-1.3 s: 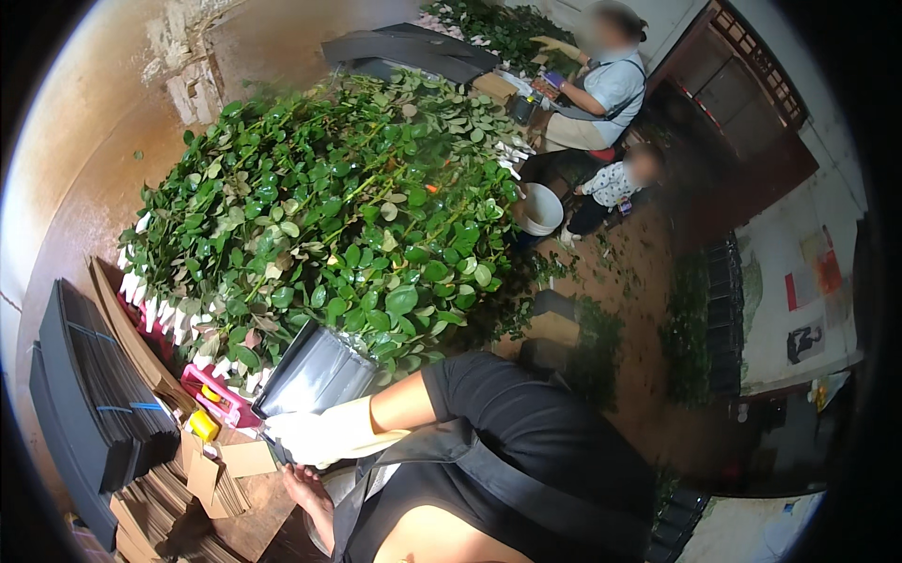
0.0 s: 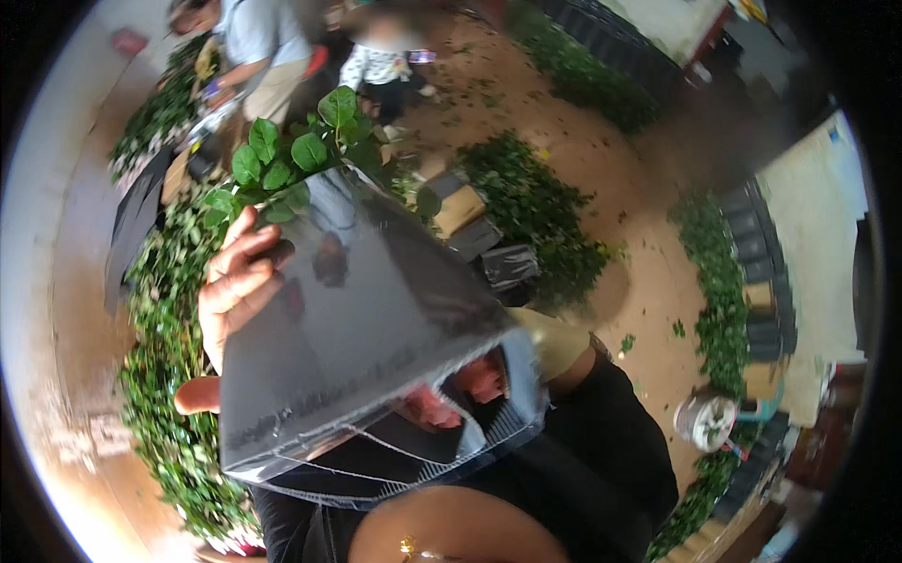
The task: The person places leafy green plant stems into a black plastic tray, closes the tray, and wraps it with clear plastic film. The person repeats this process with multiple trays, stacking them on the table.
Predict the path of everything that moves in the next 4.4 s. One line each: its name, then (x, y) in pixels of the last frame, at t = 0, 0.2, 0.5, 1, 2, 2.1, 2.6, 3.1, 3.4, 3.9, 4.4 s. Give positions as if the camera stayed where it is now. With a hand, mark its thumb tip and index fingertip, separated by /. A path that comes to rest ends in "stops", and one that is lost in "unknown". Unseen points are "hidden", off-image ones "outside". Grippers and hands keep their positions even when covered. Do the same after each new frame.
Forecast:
leafy bouquet wrapped in black sleeve and clear film: (359, 310) (409, 241) (493, 210) (499, 218) hidden hidden hidden hidden hidden hidden hidden
black corrugated wrapping sheet: hidden hidden hidden hidden outside outside outside outside outside (140, 529) (303, 504)
left hand: (178, 385)/(263, 275) (269, 241)/(360, 228) (364, 286)/(382, 285) (391, 432)/(400, 440) outside outside outside outside outside outside (334, 524)/(364, 529)
right hand: (407, 274)/(374, 292) (467, 229)/(449, 238) (518, 194)/(533, 206) (505, 214)/(518, 212) (335, 518)/(322, 522) (334, 518)/(319, 520) (332, 527)/(317, 528) (322, 554)/(298, 553) outside (104, 504)/(96, 506) (279, 512)/(270, 507)

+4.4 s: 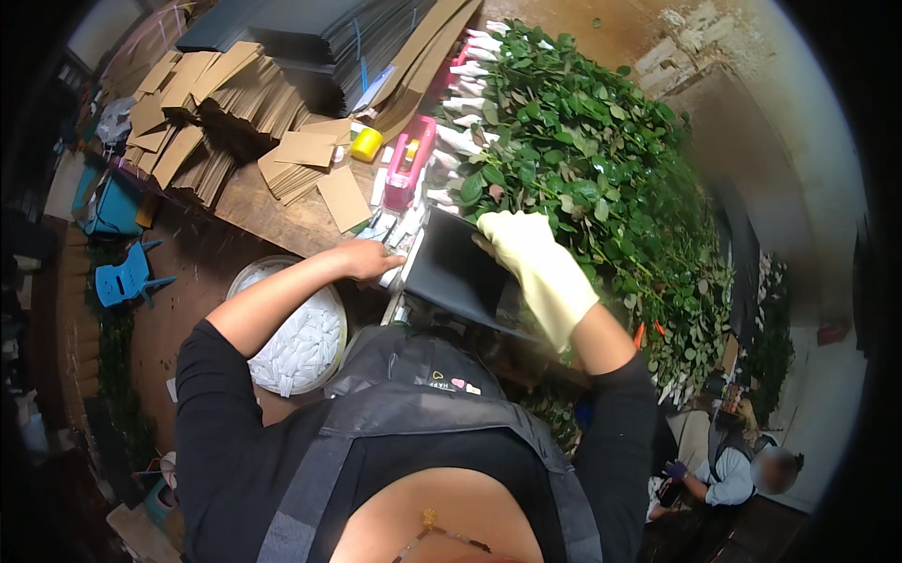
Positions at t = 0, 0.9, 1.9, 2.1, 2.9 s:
black corrugated wrapping sheet: (462, 274) (458, 270) (481, 261) (488, 253) (464, 268)
small brown cardboard piece: (344, 198) (344, 198) (347, 200) (353, 171) (435, 272)
left hand: (406, 262)/(374, 279) (438, 301)/(454, 257) (454, 289)/(466, 255) (456, 295)/(470, 259) (417, 280)/(429, 274)
right hand: (477, 238)/(490, 234) (463, 246)/(474, 213) (348, 194)/(361, 184) (357, 177)/(375, 189) (443, 278)/(449, 290)

